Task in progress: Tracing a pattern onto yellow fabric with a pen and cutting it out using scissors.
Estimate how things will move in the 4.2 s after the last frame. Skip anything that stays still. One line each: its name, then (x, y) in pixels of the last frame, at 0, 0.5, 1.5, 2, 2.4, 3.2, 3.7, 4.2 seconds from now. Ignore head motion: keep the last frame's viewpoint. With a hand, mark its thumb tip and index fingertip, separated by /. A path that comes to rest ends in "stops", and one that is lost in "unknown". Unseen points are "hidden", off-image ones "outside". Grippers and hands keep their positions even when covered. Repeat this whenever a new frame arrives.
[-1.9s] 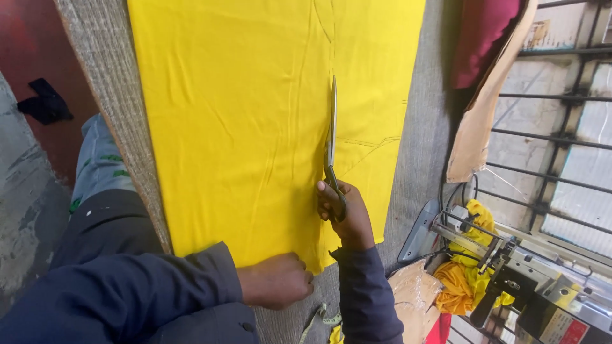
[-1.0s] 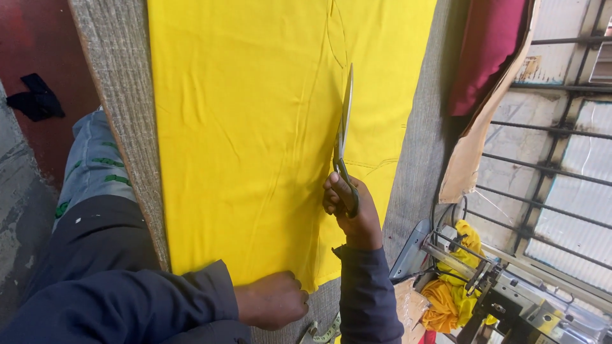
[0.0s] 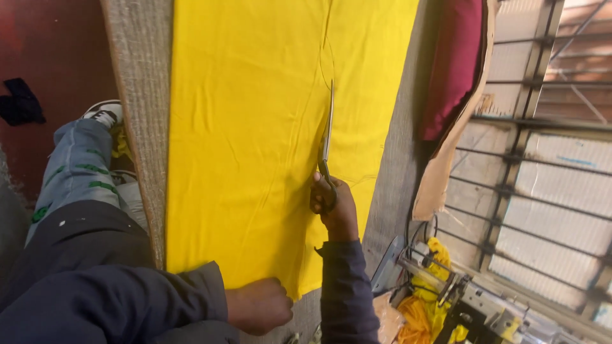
metal scissors with dark handles: (324, 161) (324, 185) (302, 225) (320, 149) (345, 149) (362, 145) (354, 148) (354, 160)
left hand: (276, 315)/(273, 317) (274, 327)/(275, 319) (307, 169)/(307, 169) outside outside outside outside outside
right hand: (314, 173)/(324, 197) (320, 205)/(308, 220) (272, 237)/(264, 254) (295, 165)/(290, 180) (340, 169)/(337, 183) (373, 169)/(379, 176) (366, 168)/(365, 175) (365, 182)/(360, 188)

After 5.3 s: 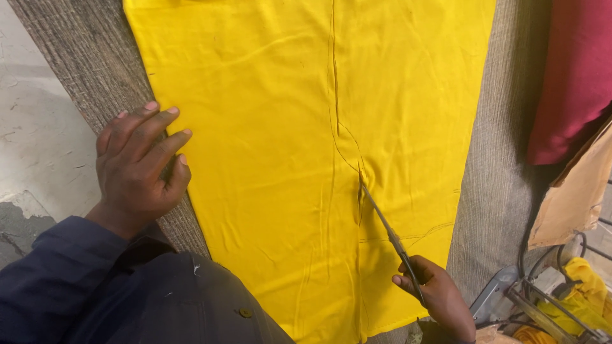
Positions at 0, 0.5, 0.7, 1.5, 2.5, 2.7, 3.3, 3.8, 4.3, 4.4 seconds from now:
metal scissors with dark handles: (394, 239) (389, 226) (392, 217) (401, 200) (395, 197) (393, 194) (396, 194) (394, 191) (390, 194) (389, 194)
right hand: (392, 276)/(399, 277) (390, 264)/(395, 260) (393, 254)/(397, 251) (409, 236)/(412, 232) (403, 232)/(412, 226) (401, 229)/(414, 226) (405, 230)/(414, 224) (401, 225)/(415, 224) (397, 230)/(413, 230) (395, 231)/(410, 232)

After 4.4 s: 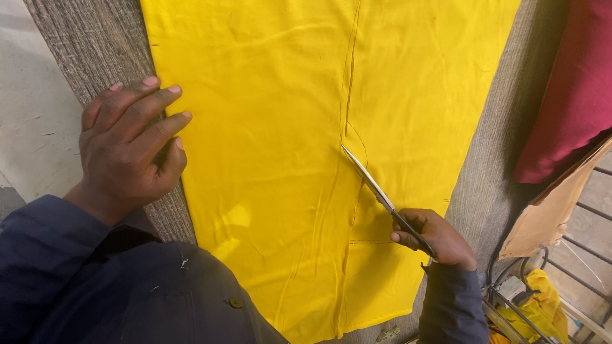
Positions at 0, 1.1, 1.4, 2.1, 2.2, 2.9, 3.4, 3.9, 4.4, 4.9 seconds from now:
metal scissors with dark handles: (384, 200) (371, 197) (362, 197) (350, 196) (348, 193) (337, 196) (322, 184) (321, 185) (317, 163) (318, 162)
left hand: (175, 135)/(187, 116) (174, 139)/(185, 117) (174, 137)/(185, 118) (172, 138)/(183, 117) (171, 138)/(182, 117) (165, 144)/(173, 120) (153, 145)/(164, 120) (155, 151)/(160, 121) (139, 151)/(149, 127) (144, 152)/(154, 128)
right hand: (387, 237)/(401, 239) (375, 239)/(374, 234) (353, 235)/(364, 242) (338, 235)/(343, 242) (332, 229)/(339, 240) (318, 229)/(326, 241) (296, 214)/(310, 242) (295, 210)/(305, 233) (289, 193)/(300, 208) (289, 193)/(297, 207)

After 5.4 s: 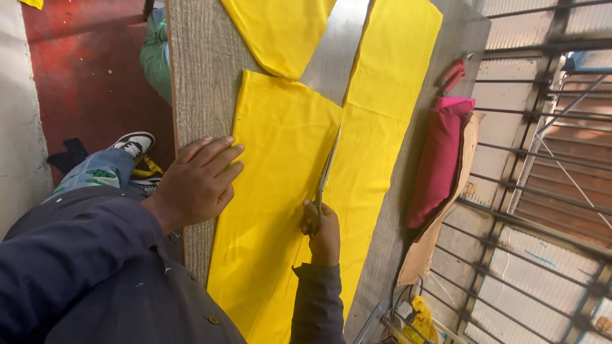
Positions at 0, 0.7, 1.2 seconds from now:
right hand: (302, 201)/(303, 212) (306, 193)/(304, 204) (306, 189)/(306, 204)

